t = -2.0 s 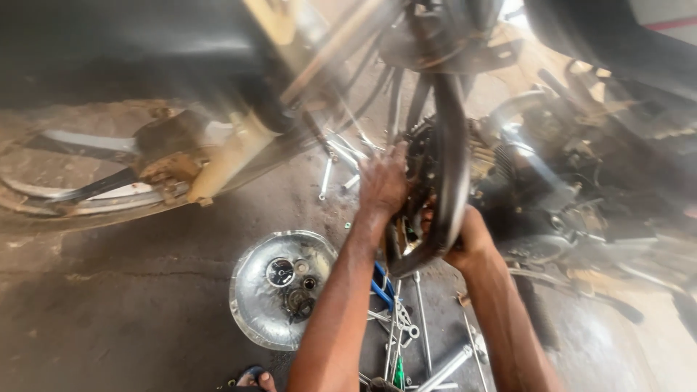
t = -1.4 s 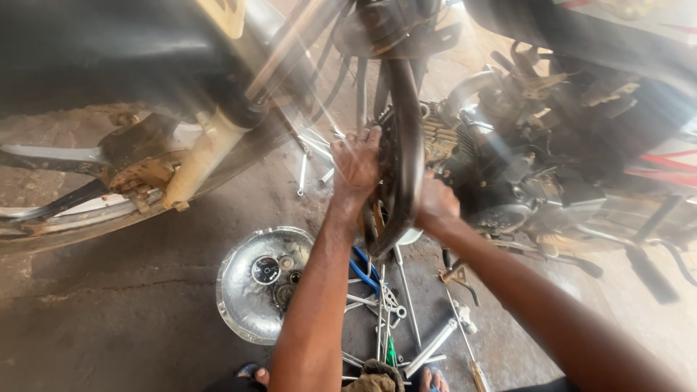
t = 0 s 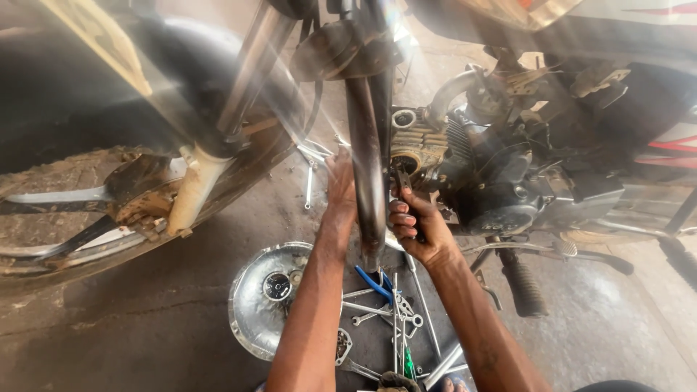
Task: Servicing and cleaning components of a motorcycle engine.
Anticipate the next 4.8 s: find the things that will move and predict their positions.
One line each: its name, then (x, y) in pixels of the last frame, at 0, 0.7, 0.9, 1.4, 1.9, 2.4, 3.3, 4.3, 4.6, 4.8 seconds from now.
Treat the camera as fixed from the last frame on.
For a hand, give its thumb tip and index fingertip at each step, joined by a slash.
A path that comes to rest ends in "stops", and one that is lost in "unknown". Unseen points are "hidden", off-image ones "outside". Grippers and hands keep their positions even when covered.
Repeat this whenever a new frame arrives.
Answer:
left hand: (381, 160)/(372, 153) (374, 153)/(368, 138) (372, 145)/(367, 138) (363, 160)/(367, 166) (371, 166)/(378, 172) (335, 234)/(346, 236) (356, 169)/(379, 171) (364, 180)/(377, 169) (367, 180)/(377, 166) (363, 182)/(371, 166)
right hand: (407, 190)/(402, 195) (405, 183)/(401, 191) (400, 184)/(396, 192) (401, 182)/(395, 192) (394, 184)/(395, 194) (386, 190)/(388, 196) (395, 193)/(394, 188) (402, 186)/(395, 193) (387, 189)/(383, 193) (401, 188)/(395, 192)

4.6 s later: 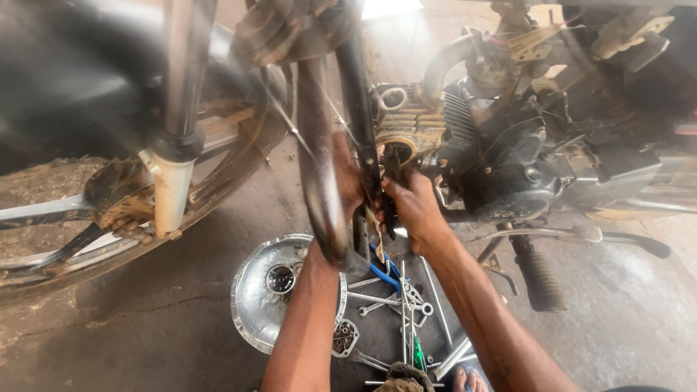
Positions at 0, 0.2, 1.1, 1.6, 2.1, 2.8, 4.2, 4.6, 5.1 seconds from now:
left hand: (362, 167)/(373, 151) (358, 169)/(366, 151) (351, 180)/(363, 160) (351, 178)/(366, 164) (353, 171)/(375, 171) (350, 174)/(374, 172) (296, 264)/(317, 244) (295, 265)/(315, 241) (344, 172)/(361, 149)
right hand: (383, 175)/(380, 179) (399, 173)/(393, 178) (391, 171)/(388, 179) (404, 168)/(392, 174) (388, 172)/(383, 180) (388, 169)/(382, 177) (390, 170)/(385, 179) (391, 170)/(389, 179) (388, 178)/(393, 186)

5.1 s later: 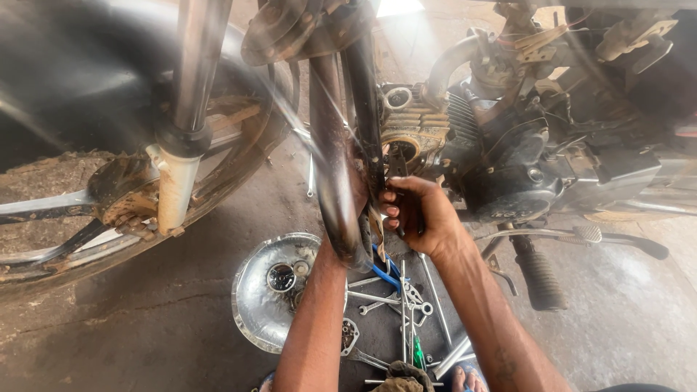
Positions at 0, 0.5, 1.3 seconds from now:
dark metal pliers: (399, 183) (401, 173) (411, 167)
left hand: (349, 172)/(365, 150) (349, 175)/(368, 153) (381, 138)/(384, 146)
right hand: (393, 179)/(398, 187) (391, 194)/(395, 198) (400, 174)/(409, 161)

